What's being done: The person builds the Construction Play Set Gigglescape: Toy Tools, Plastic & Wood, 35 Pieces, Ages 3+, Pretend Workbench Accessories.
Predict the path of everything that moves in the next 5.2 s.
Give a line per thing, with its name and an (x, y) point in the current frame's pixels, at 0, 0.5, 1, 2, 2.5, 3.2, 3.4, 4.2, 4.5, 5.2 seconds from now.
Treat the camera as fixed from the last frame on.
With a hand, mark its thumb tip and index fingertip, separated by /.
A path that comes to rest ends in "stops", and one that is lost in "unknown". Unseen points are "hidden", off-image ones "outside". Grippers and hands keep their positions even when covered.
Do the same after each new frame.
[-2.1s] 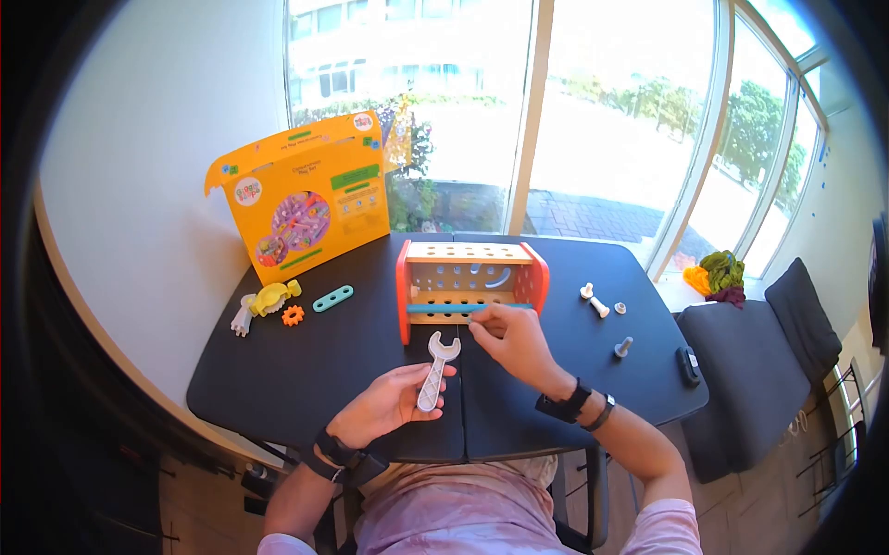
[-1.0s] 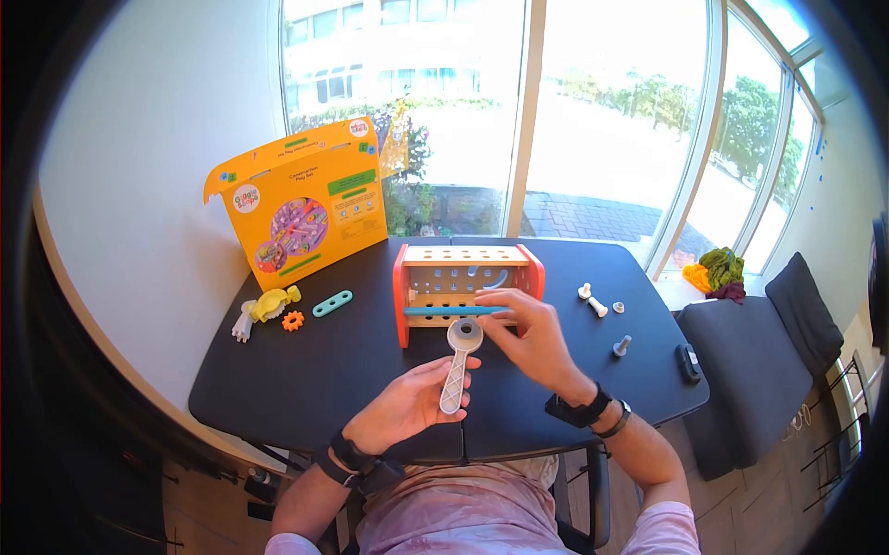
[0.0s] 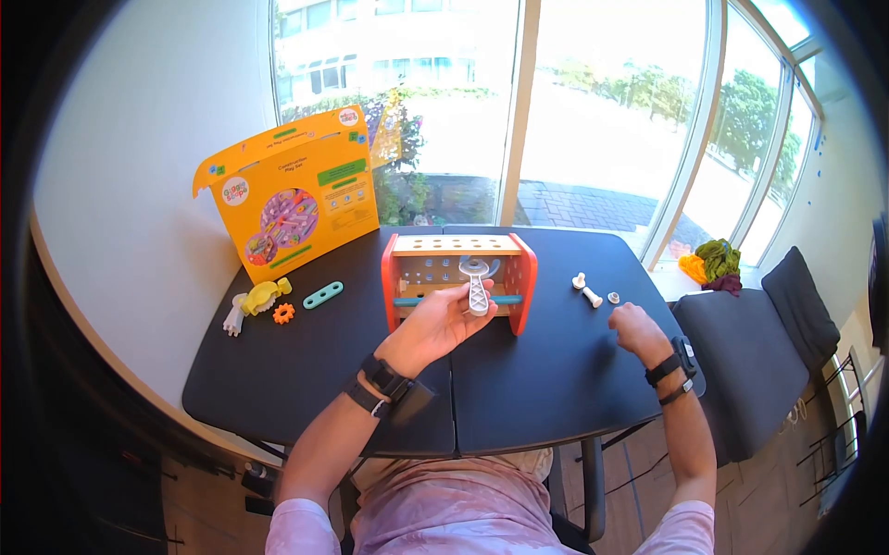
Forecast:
gray toy wrench: (476, 286) (480, 276) (479, 270) (418, 347) (418, 349) (438, 357) (440, 357) (445, 354) (447, 353) (464, 325)
gray toy nut: (474, 264) (476, 260) (474, 271) (470, 293) (461, 303) (445, 322) (445, 322) (450, 320) (451, 320) (462, 287)
gray toy bolt: (590, 290) (557, 233) (479, 221) hidden hidden hidden hidden hidden hidden hidden
left hand: (467, 281)/(490, 283) (469, 267)/(491, 270) (471, 259)/(486, 261) (410, 342)/(435, 346) (409, 345)/(433, 348) (432, 355)/(453, 357) (434, 354)/(455, 356) (440, 350)/(461, 351) (443, 349)/(463, 349) (454, 322)/(477, 320)
right hand: (620, 331)/(613, 330) (551, 219)/(551, 213) (475, 210)/(481, 205) (470, 340)/(472, 315) (469, 315)/(461, 305) (454, 324)/(455, 317) (452, 327)/(455, 317) (455, 325)/(459, 316) (452, 327)/(457, 320) (472, 293)/(477, 287)

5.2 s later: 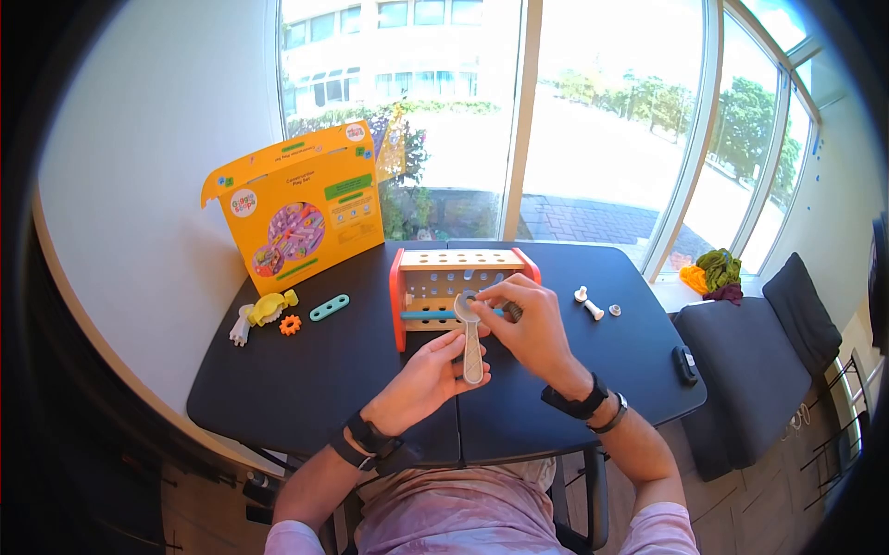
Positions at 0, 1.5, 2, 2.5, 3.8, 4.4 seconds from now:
gray toy wrench: (471, 337) (485, 289) stops
gray toy bolt: hidden (490, 221) (480, 246) stops
left hand: (461, 335)/(484, 332) (475, 281)/(491, 285) (475, 277)/(488, 278) stops
right hand: (479, 306)/(484, 300) (491, 211)/(493, 206) (483, 234)/(480, 226) (487, 235)/(481, 234) (465, 233)/(485, 238) (464, 237)/(486, 239)

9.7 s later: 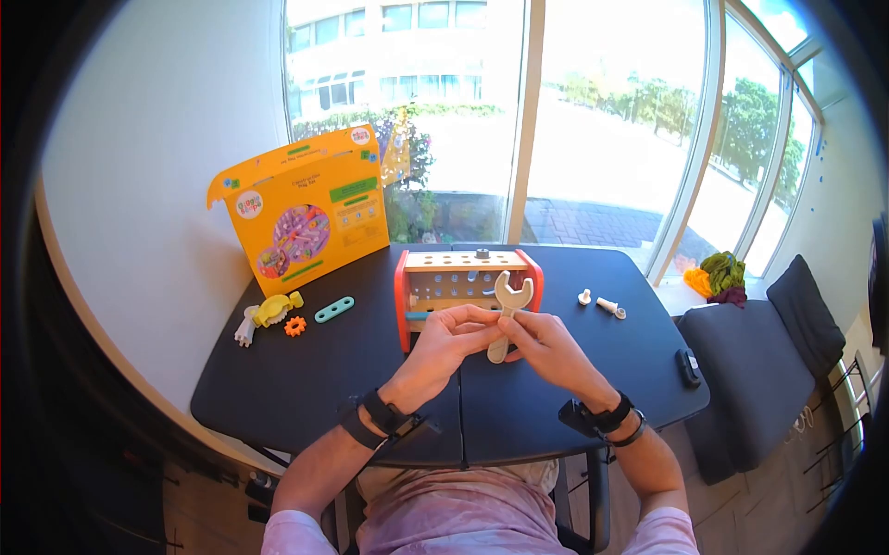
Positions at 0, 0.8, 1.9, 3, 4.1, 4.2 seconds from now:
gray toy wrench: (506, 315) (570, 259) (553, 296) (629, 327) (629, 344) (629, 344)
gray toy bolt: (482, 254) (482, 254) (481, 311) stops
long white toy bolt: (607, 305) (607, 305) (607, 305) (607, 305) (601, 285) (598, 280)
left hand: (495, 328)/(502, 319) (397, 257)/(395, 267) (396, 337)/(401, 317) (334, 342)/(328, 322) (275, 322)/(270, 314) (291, 330)/(286, 323)
right hand: (501, 322)/(498, 334) (551, 255)/(549, 266) (522, 323)/(540, 310) (635, 333)/(635, 328) (606, 286)/(608, 286) (602, 283)/(604, 282)

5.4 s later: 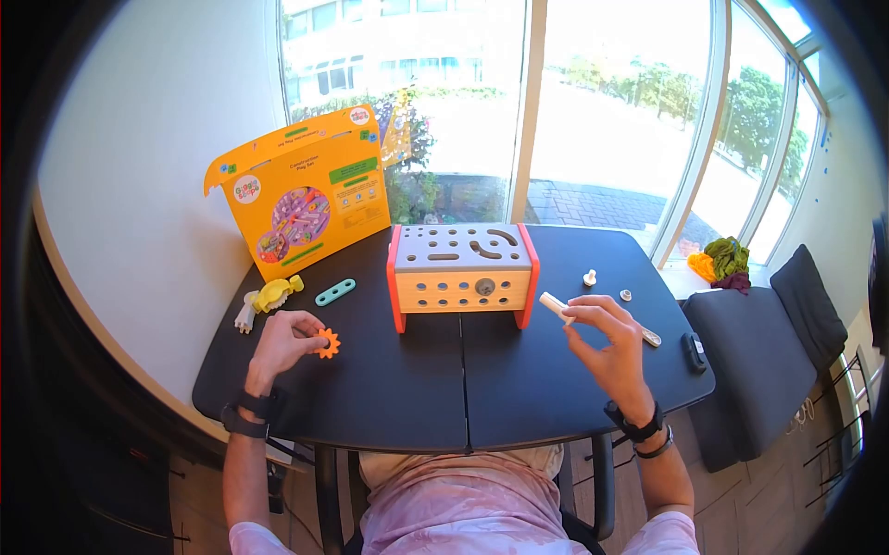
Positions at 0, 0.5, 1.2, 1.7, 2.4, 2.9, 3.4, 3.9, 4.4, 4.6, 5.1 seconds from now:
long white toy bolt: (556, 307) (536, 313) (456, 312) (445, 300) stops
orange toy gear: (326, 343) (404, 308) (441, 286) stops
left hand: (324, 344)/(320, 332) (395, 309)/(391, 300) (436, 287)/(429, 276) (431, 284)/(428, 273) (415, 276)/(419, 252) (414, 287)/(418, 252) stops
right hand: (571, 328)/(571, 310) (547, 331)/(553, 316) (464, 326)/(478, 324) (445, 297)/(454, 309) (442, 292)/(453, 305) (444, 299)/(457, 302) (446, 298)/(455, 292) (444, 306)/(451, 291) (474, 331)/(491, 339) (487, 325)/(503, 334) (534, 294)/(546, 289)

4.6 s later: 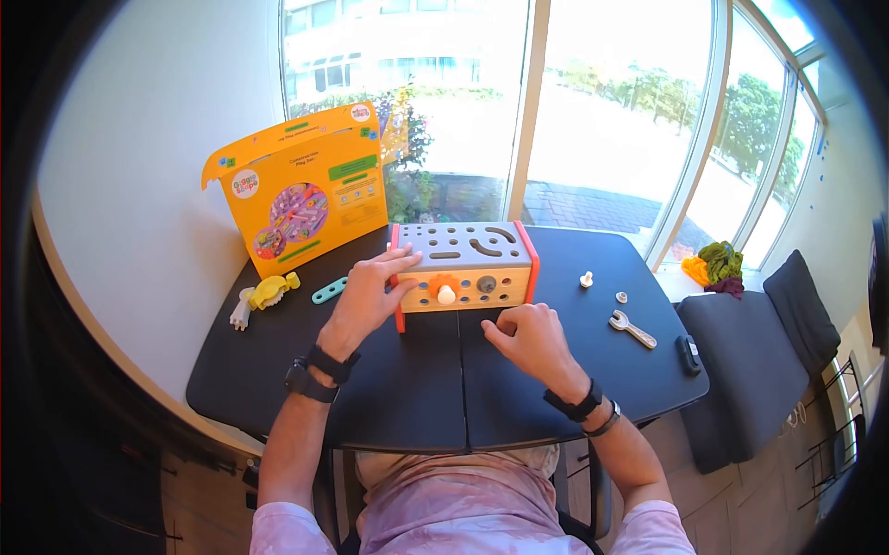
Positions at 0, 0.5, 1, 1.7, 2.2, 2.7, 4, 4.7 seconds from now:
short white toy bolt: (586, 279) (586, 279) (586, 276) (585, 273) (547, 225) (517, 243) stops
left hand: (414, 284)/(419, 252) (411, 285)/(419, 254) (405, 287)/(420, 252) (402, 294)/(392, 249) (402, 302)/(397, 266) stops
right hand: (487, 325)/(503, 334) (534, 294)/(546, 289) (578, 276)/(569, 265) (585, 278)/(586, 275) (552, 231)/(552, 216) (522, 251)/(520, 234) (513, 246)/(525, 245) (515, 252)/(519, 240)

